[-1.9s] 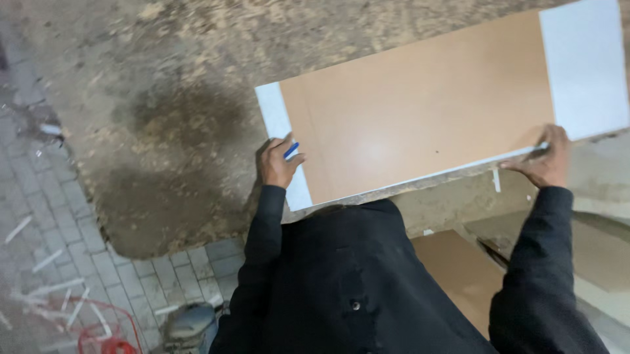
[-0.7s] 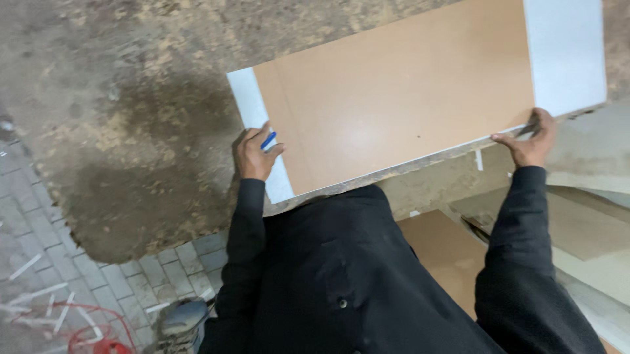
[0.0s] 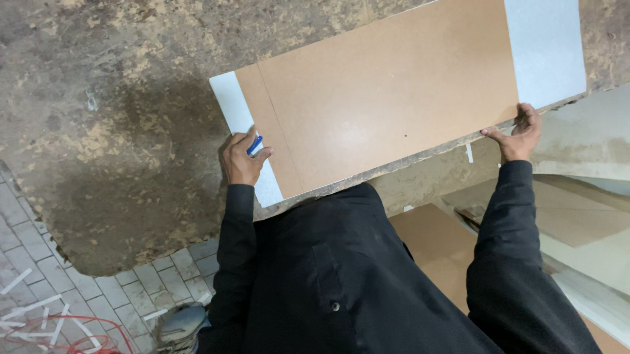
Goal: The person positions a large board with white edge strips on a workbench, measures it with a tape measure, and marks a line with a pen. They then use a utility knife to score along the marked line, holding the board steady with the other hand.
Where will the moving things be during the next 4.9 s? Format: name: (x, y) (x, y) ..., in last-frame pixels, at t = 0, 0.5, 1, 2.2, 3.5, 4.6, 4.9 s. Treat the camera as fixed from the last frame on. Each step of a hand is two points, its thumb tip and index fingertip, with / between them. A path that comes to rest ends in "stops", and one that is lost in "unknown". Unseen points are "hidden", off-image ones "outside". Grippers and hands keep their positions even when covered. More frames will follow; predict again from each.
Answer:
large tan board with white edge strips: (384, 94) (365, 104) (295, 150) (247, 188) (263, 181) (272, 181) (274, 180)
blue pen: (254, 146) (235, 156) (200, 233) (196, 254) (205, 245) (211, 248) (212, 247)
left hand: (272, 152)/(254, 127) (250, 161)/(231, 138) (208, 230)/(190, 218) (199, 249)/(195, 251) (208, 244)/(204, 248) (215, 247)/(210, 251) (218, 247)/(213, 252)
right hand: (476, 123)/(522, 91) (440, 143)/(475, 100) (169, 128)/(153, 110) (133, 137)/(133, 134) (144, 132)/(144, 126) (253, 248)/(214, 225) (251, 248)/(221, 231)

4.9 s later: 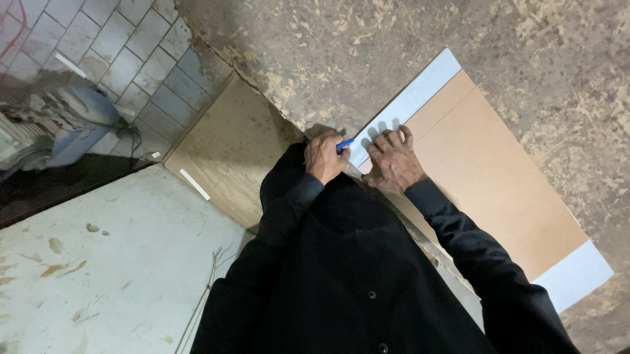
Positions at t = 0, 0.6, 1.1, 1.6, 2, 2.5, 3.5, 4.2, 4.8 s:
large tan board with white edge strips: (472, 184) (473, 185) (474, 185) (473, 186) (472, 186) (474, 184) (482, 194) (475, 197) (462, 200)
blue pen: (344, 144) (344, 145) (341, 146) (343, 150) (343, 150) (348, 144) (458, 34) (450, 36) (477, 38)
left hand: (348, 150)/(339, 147) (348, 149)/(339, 148) (348, 152)/(344, 142) (351, 150)/(349, 140) (350, 152)/(350, 140) (357, 147)/(354, 136) (478, 37)/(470, 32) (471, 42)/(462, 31) (493, 45)/(505, 28)
right hand: (368, 183)/(370, 147) (371, 185)/(370, 148) (370, 184)/(357, 132) (372, 182)/(361, 129) (371, 184)/(361, 131) (376, 184)/(368, 129) (403, 160)/(396, 129) (402, 167)/(412, 120) (456, 233)/(508, 269)

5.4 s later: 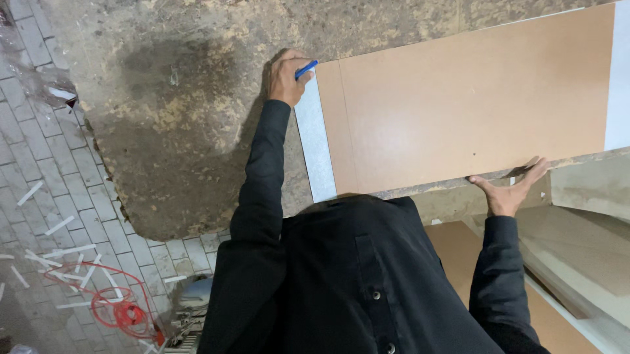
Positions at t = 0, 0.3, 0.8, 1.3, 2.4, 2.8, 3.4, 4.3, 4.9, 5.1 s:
blue pen: (305, 69) (306, 68) (307, 67) (308, 66) (263, 3) (248, 21) (248, 21) (248, 21) (248, 21) hidden
green tape measure: hidden hidden hidden hidden hidden outside outside (332, 209) (286, 214) (285, 212)
left hand: (312, 75)/(311, 61) (312, 75)/(311, 63) (313, 79)/(311, 67) (313, 81)/(311, 69) outside outside outside (344, 220)/(339, 190) (296, 218)/(288, 199) (295, 215)/(289, 198)
right hand: (468, 175)/(549, 158) (462, 178)/(539, 156) (462, 180)/(539, 157) (459, 183)/(535, 161) (456, 161)/(532, 140) (446, 111)/(521, 74) (434, 116)/(509, 80) (350, 201)/(346, 195) (356, 189)/(353, 183) (352, 187)/(350, 181)

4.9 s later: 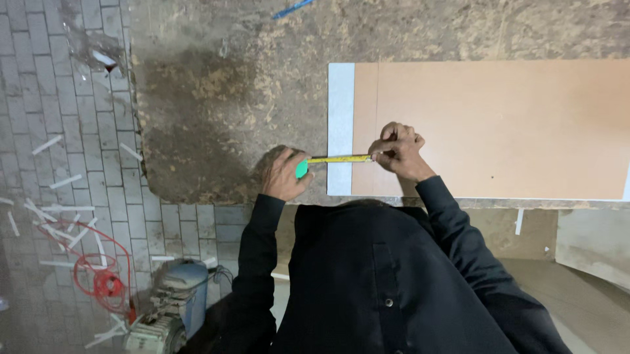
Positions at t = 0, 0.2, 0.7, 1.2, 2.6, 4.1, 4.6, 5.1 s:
blue pen: (293, 8) hidden hidden hidden hidden hidden (317, 167) (322, 178)
green tape measure: (301, 169) (300, 168) (296, 169) (297, 166) (309, 153) (314, 151) (322, 153) (314, 152)
left hand: (310, 176)/(306, 156) (310, 173)/(306, 155) (307, 174)/(304, 154) (308, 171)/(304, 151) (322, 152)/(323, 134) unknown
right hand: (375, 161)/(373, 154) (370, 159)/(370, 153) (365, 159)/(366, 152) (365, 158)/(366, 150) (367, 149)/(368, 142) (371, 146)/(370, 137) (370, 150)/(370, 141) (368, 151)/(368, 142)

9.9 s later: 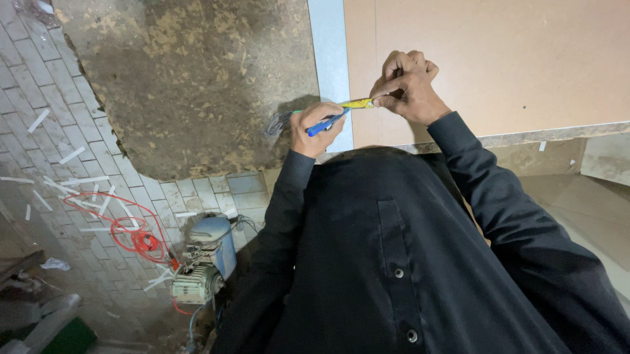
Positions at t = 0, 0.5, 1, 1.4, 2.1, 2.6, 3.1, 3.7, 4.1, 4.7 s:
blue pen: (326, 123) (326, 123) (325, 124) (325, 124) (312, 141) (316, 143) (295, 125) (298, 118) (293, 121) (296, 115)
green tape measure: (301, 116) (301, 116) (304, 119) (304, 119) (311, 124) (306, 127) (281, 109) (280, 105) (277, 105) (280, 101)
left hand: (342, 117)/(338, 110) (342, 116)/(337, 110) (341, 118)/(337, 110) (341, 119)/(337, 112) (322, 120)/(324, 111) (314, 123)/(309, 114) (291, 105)/(288, 99) (293, 106)/(291, 97) (290, 105)/(292, 97) (295, 96)/(293, 90)
right hand: (373, 110)/(373, 99) (373, 110)/(372, 99) (372, 111)/(371, 99) (372, 111)/(371, 100) (372, 112)/(372, 102) (369, 116)/(365, 106) (342, 93)/(342, 83) (340, 93)/(342, 82) (409, 60)/(434, 22) outside

